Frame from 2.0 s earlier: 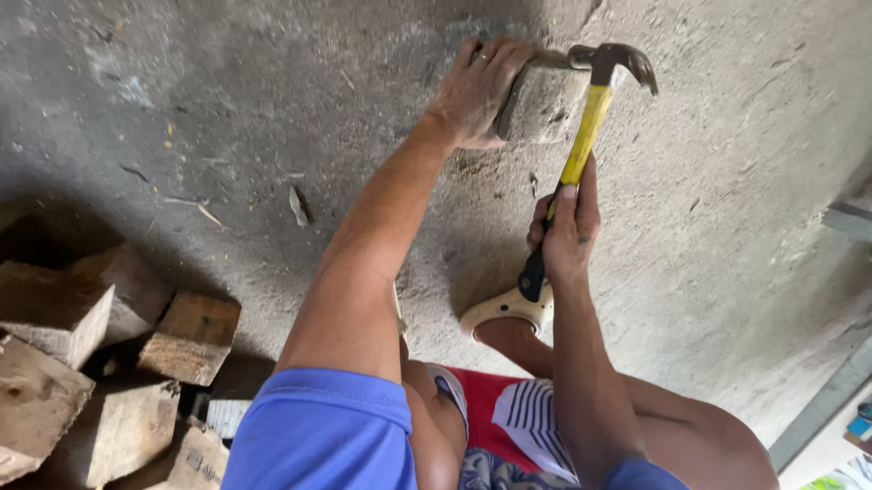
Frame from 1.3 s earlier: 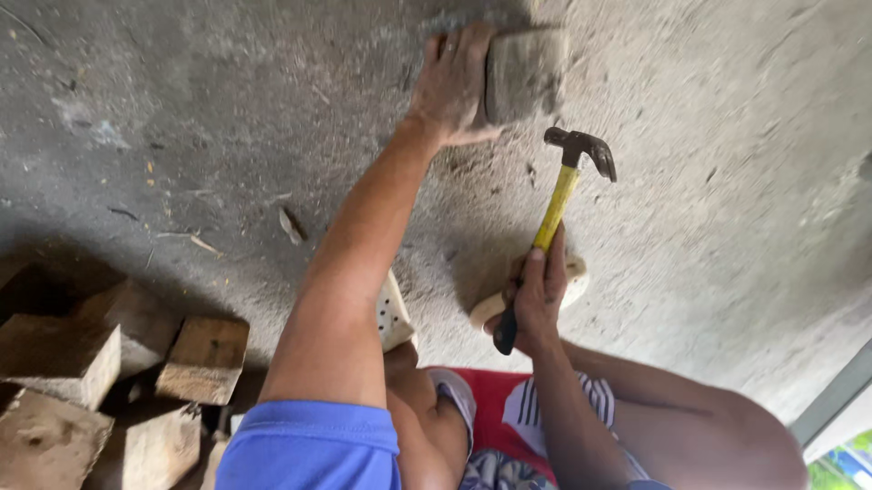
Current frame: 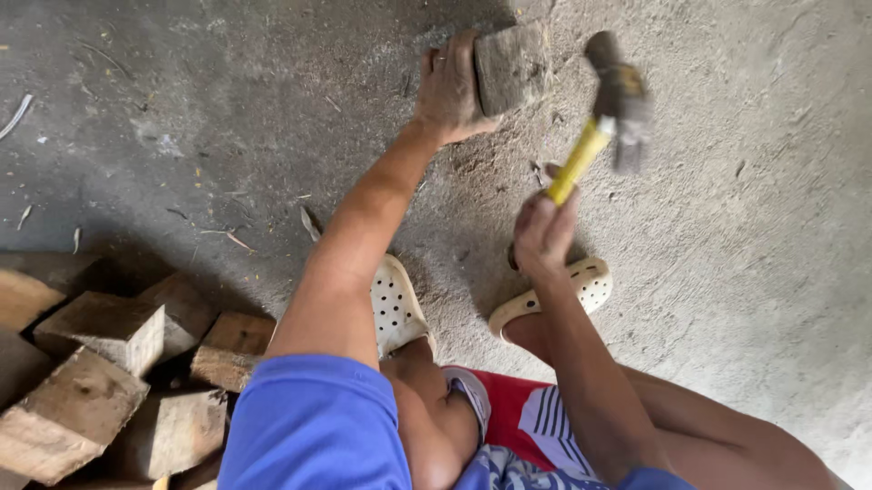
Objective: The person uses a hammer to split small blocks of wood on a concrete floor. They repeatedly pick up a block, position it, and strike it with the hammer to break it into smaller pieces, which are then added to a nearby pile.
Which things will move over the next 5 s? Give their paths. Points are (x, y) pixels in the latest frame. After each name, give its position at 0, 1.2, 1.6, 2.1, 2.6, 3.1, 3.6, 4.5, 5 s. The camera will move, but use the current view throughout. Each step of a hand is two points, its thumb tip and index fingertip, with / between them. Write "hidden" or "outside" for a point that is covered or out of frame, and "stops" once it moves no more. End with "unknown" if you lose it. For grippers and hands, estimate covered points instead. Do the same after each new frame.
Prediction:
yellow-handled claw hammer: (578, 163) (551, 187) (507, 106) (533, 92) (496, 124) (508, 105) (516, 125) (521, 51) (497, 115)
pale gray wood block: (508, 69) (468, 36) (470, 35) (493, 60) (487, 41) (489, 49) (482, 46) (492, 34) (487, 35)
left hand: (497, 127)/(475, 35) (472, 94)/outside (489, 91)/(430, 10) (486, 102)/(459, 20) (501, 96)/(447, 16) (500, 105)/(448, 19) (499, 102)/(447, 14) (499, 95)/(446, 10) (500, 95)/(448, 6)
right hand: (536, 177)/(531, 156) (539, 215)/(524, 212) (500, 151)/(505, 141) (526, 122)/(511, 130) (488, 159)/(500, 152) (499, 147)/(525, 106) (505, 152)/(531, 106) (506, 103)/(536, 54) (486, 149)/(512, 100)

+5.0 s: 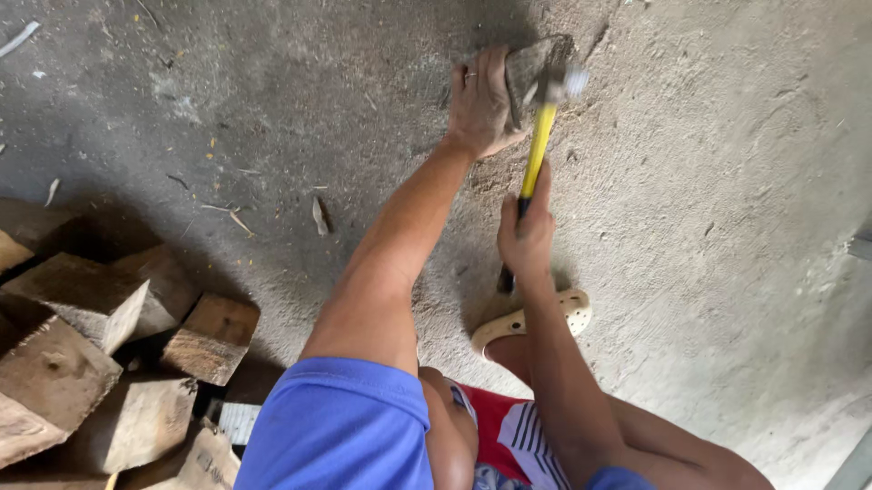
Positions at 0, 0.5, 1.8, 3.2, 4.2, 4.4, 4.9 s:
yellow-handled claw hammer: (535, 161) (542, 141) (608, 185) (622, 173) (551, 163) (601, 218) (560, 204)
pale gray wood block: (531, 79) (532, 78) (539, 81) (535, 94) (518, 88) (525, 93) (525, 107)
left hand: (527, 135)/(505, 43) (526, 137)/(509, 48) (525, 133)/(513, 45) (520, 148)/(509, 56) (512, 144)/(505, 49) (508, 145)/(500, 56) (515, 149)/(504, 63)
right hand: (516, 189)/(554, 150) (521, 178)/(557, 137) (576, 218)/(618, 192) (610, 211)/(570, 218) (559, 193)/(531, 213) (571, 212)/(538, 222) (557, 229)/(530, 248)

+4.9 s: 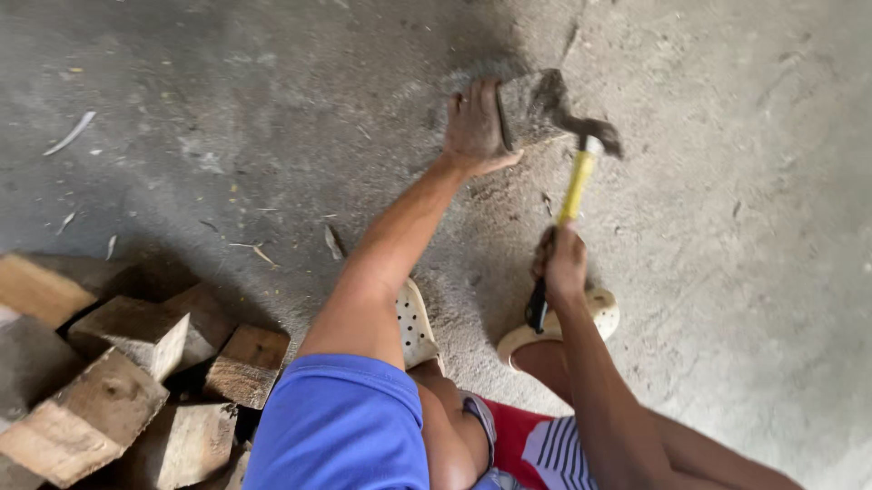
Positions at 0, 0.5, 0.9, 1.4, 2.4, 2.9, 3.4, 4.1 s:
yellow-handled claw hammer: (572, 197) (556, 223) (547, 216) (565, 224) (499, 202) (476, 163) (472, 180) (486, 175)
pale gray wood block: (529, 109) (489, 82) (452, 54) (285, 158) (169, 252) (144, 262) stops
reddish-brown wood block with nails: hidden hidden hidden hidden hidden hidden outside (347, 50)
left hand: (523, 151)/(497, 72) (490, 130)/(451, 52) (444, 67)/(420, 60) (316, 209)/(225, 130) (182, 275)/(116, 228) outside outside (381, 99)/(288, 45)
right hand: (571, 223)/(548, 245) (552, 233)/(535, 255) (535, 234)/(534, 245) (550, 239)/(552, 252) (495, 227)/(510, 221) (474, 199)/(478, 163) (477, 215)/(476, 182) (488, 206)/(492, 175)

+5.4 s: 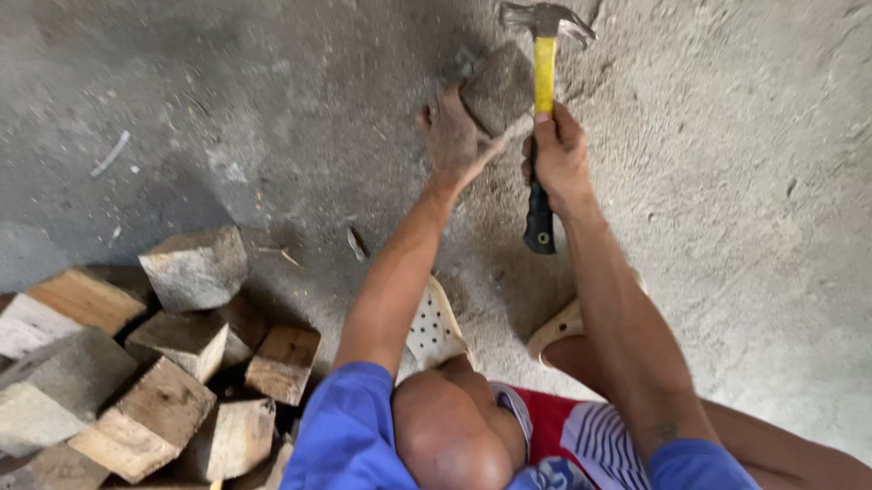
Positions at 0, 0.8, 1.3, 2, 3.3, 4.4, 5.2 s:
yellow-handled claw hammer: (544, 102) (525, 196) (547, 189) (549, 213) (524, 213) (541, 218) (343, 2)
reddish-brown wood block with nails: (497, 88) (501, 79) (482, 131) (469, 76) (367, 92) (411, 31) (432, 26)
dark gray-brown wood block: hidden hidden hidden hidden outside (483, 51) (483, 51)
left hand: (512, 137)/(462, 81) (511, 128)/(460, 69) (494, 185)/(428, 112) (468, 133)/(433, 44) (322, 114)/(366, 99) (455, 65)/(353, 26) (483, 66)/(376, 37)
right hand: (542, 127)/(532, 126) (547, 214)/(530, 225) (547, 219)/(541, 236) (540, 230)/(544, 245) (496, 23)/outside (534, 254)/(553, 231) (582, 32)/outside

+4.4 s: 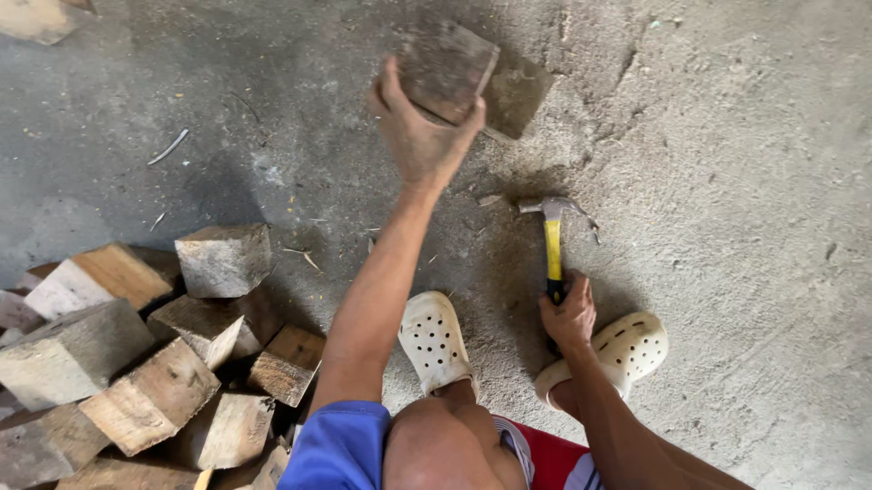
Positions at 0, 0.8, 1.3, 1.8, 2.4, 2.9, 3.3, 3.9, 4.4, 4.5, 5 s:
yellow-handled claw hammer: (555, 261) (353, 75) (255, 11) (350, 42) (390, 54) (427, 121) (489, 118) (504, 149) (509, 141) (518, 129) (491, 122)
reddish-brown wood block with nails: (444, 71) (466, 67) (464, 64) (468, 66) (469, 64) (468, 61) (450, 57) (468, 57) (470, 58) (468, 52) (479, 53)
left hand: (483, 106)/(389, 62) (511, 109)/(411, 72) (512, 110)/(412, 74) (512, 107)/(412, 74) (517, 107)/(414, 74) (511, 109)/(414, 70) (510, 108)/(415, 68) (511, 109)/(413, 65) (517, 112)/(426, 61) (512, 102)/(434, 60) (515, 110)/(423, 58)
right hand: (545, 295)/(567, 275) (601, 100)/(584, 56) (519, 4)/outside (549, 43)/outside (587, 80)/(578, 44) (552, 161)/(552, 118) (560, 153)/(563, 118) (569, 170)/(581, 138) (550, 160)/(553, 166) (551, 150)/(552, 158) (583, 144)/(591, 154)

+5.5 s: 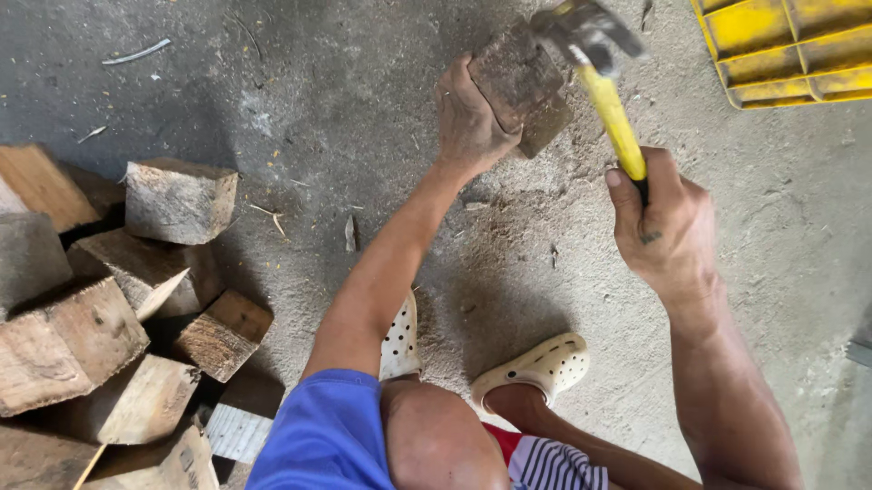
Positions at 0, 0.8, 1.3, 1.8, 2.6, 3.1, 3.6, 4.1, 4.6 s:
yellow-handled claw hammer: (616, 125) (613, 136) (811, 244) (645, 156) (796, 264) (628, 189) (567, 220) (548, 191) (565, 195)
reddish-brown wood block with nails: (515, 75) (513, 80) (510, 77) (503, 76) (505, 71) (492, 89) (483, 116) (471, 116) (467, 114)
left hand: (524, 130)/(470, 56) (521, 130)/(469, 59) (521, 135)/(466, 60) (515, 134)/(462, 57) (513, 130)/(462, 53) (504, 135)/(461, 45) (459, 153)/(519, 71) (464, 150)/(500, 79) (455, 145)/(497, 94)
right hand: (614, 170)/(629, 170) (610, 174)/(625, 169) (776, 238)/(738, 212) (610, 202)/(604, 208) (763, 258)/(729, 222) (600, 226)/(595, 219) (558, 253)/(556, 239) (550, 225)/(553, 209) (560, 222)/(566, 205)

